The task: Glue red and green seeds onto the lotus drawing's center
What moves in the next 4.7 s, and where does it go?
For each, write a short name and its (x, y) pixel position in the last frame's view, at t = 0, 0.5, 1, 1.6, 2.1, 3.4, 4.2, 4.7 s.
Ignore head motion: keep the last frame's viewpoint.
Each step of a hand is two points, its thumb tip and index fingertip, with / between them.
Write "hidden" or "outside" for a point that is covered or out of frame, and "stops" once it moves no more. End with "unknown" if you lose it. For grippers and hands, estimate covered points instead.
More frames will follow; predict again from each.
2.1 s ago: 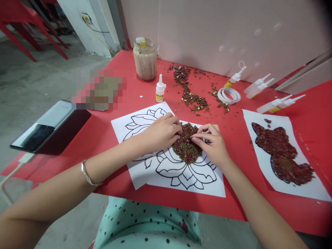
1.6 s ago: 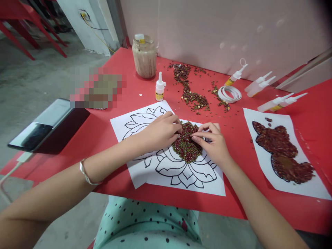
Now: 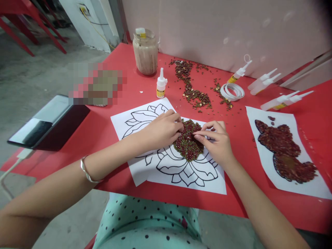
small thin white pick tool: (200, 136) (199, 136) (199, 137) (207, 131) (241, 115) (235, 115) (233, 114) (232, 115)
left hand: (180, 131)/(182, 133) (179, 131)/(182, 133) (179, 132)/(182, 133) (180, 132)/(182, 134) (180, 119)/(183, 116) (193, 93)/(193, 95) (190, 98)/(188, 100) (193, 130)/(192, 134)
right hand: (197, 134)/(192, 134) (196, 135)/(191, 135) (194, 135)/(190, 136) (203, 130)/(200, 130) (241, 115)/(243, 113) (235, 116)/(234, 115) stops

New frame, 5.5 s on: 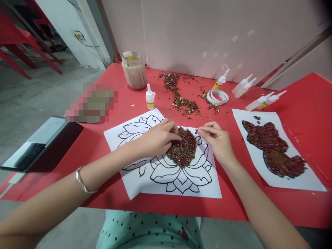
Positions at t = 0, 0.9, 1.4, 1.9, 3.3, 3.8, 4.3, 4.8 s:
small thin white pick tool: (200, 130) (200, 130) (189, 137) (186, 139) (186, 140) (186, 140) (186, 141) (197, 131)
left hand: (169, 139)/(182, 142) (170, 143)/(181, 144) (166, 134)/(175, 134) (165, 136)/(173, 136) (166, 137)/(174, 138) (166, 138)/(174, 140) (168, 140)/(175, 142) (167, 137)/(176, 135)
right hand: (198, 131)/(196, 129) (198, 131)/(195, 129) (187, 138)/(184, 137) (182, 140)/(179, 139) (183, 140)/(180, 140) (183, 141)/(180, 140) (183, 141)/(180, 141) (195, 132)/(193, 131)

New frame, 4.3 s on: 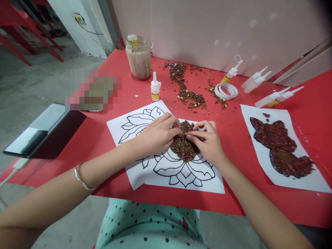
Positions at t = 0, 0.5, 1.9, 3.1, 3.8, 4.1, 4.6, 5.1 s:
small thin white pick tool: (191, 135) (204, 126) (225, 114) (223, 114) (222, 115) (222, 116) (221, 116) (219, 118)
left hand: (172, 133)/(179, 136) (172, 130)/(180, 129) (188, 100)/(186, 102) (187, 138)/(188, 138) (180, 148)/(188, 145) (184, 156)/(186, 145) stops
right hand: (188, 135)/(184, 134) (201, 126)/(199, 125) (227, 114)/(224, 114) (225, 114)/(223, 114) (225, 115)/(223, 114) (224, 115)/(223, 114) (223, 116)/(221, 115) (221, 117)/(218, 117)

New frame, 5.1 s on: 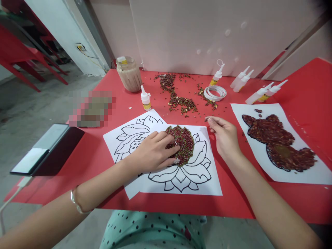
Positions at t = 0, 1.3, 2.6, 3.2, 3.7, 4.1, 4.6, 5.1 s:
small thin white pick tool: (207, 120) (205, 120) (186, 143) (183, 144) stops
left hand: (178, 161)/(180, 148) (177, 156)/(179, 146) (172, 152)/(164, 153) stops
right hand: (208, 119)/(207, 119) (207, 119)/(206, 119) (183, 142)/(180, 143) stops

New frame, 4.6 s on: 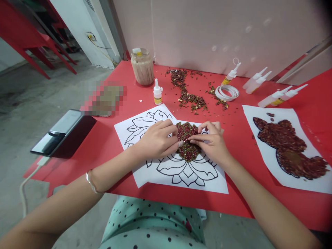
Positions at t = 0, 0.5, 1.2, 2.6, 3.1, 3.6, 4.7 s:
small thin white pick tool: (191, 140) (191, 140) (195, 140) (208, 125) (197, 134) (195, 135) (198, 133)
left hand: (183, 143)/(172, 145) (182, 143)/(173, 145) (186, 154)/(187, 145) (181, 140)/(171, 140) (184, 147)/(182, 141) (185, 146)/(178, 143) (183, 144)/(176, 143)
right hand: (191, 138)/(187, 140) (190, 138)/(187, 140) (191, 139)/(190, 141) (208, 124)/(207, 125) (193, 133)/(192, 134) (190, 134)/(189, 135) (193, 133)/(192, 134)

